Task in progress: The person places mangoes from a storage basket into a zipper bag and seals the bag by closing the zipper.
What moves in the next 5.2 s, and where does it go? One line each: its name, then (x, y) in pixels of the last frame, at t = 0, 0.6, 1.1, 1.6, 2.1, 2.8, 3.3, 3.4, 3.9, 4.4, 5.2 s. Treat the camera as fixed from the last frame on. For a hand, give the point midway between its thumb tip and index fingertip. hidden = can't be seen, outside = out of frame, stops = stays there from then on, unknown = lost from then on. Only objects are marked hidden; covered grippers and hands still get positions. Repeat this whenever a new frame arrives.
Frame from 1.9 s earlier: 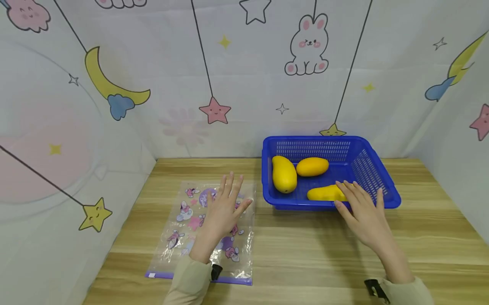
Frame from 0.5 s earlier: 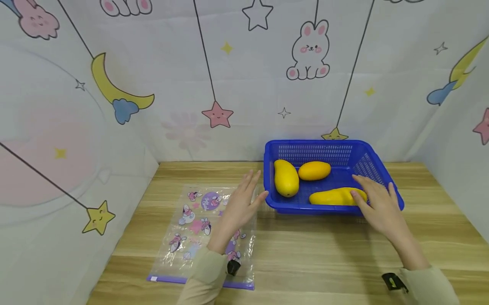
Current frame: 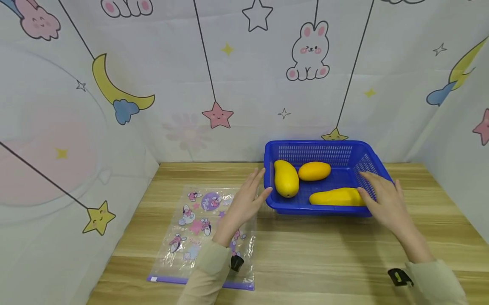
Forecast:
right hand: (353, 179) (357, 178) (365, 176) (370, 175) (378, 177) (378, 177) (379, 177) (379, 178) (380, 179) (382, 181) (385, 184)

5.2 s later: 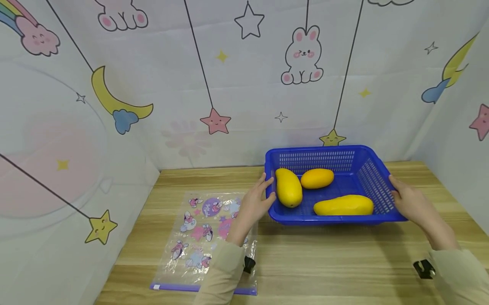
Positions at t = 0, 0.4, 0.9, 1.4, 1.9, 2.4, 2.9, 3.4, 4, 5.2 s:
blue plastic basket: (332, 187) (333, 189) (334, 191) (336, 193) (337, 195) (337, 197) (338, 199) (340, 202) (341, 204) (342, 206)
left hand: (269, 185) (270, 187) (270, 189) (271, 191) (271, 193) (272, 196) (272, 199) (273, 202) (273, 205) (273, 209)
right hand: (384, 183) (385, 185) (387, 186) (389, 188) (390, 191) (391, 192) (394, 196) (397, 200) (400, 202) (403, 204)

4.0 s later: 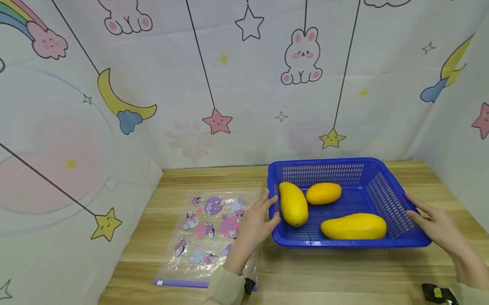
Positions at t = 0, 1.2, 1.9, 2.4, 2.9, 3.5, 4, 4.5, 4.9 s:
left hand: (273, 203) (273, 207) (263, 213) (254, 216) (247, 220) (239, 224) (232, 232) (223, 232) (223, 234)
right hand: (399, 200) (402, 202) (404, 207) (406, 210) unknown

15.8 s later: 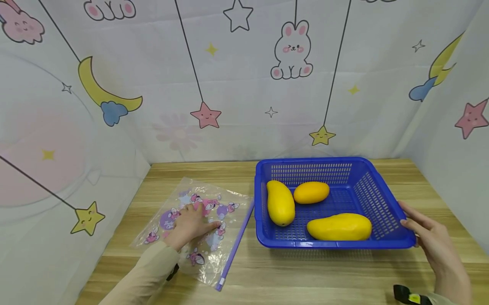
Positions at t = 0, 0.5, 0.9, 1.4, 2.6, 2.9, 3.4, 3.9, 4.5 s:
left hand: (207, 215) (207, 212) (208, 210) (208, 209) (215, 208) (226, 207) (240, 208) (244, 211) (243, 211)

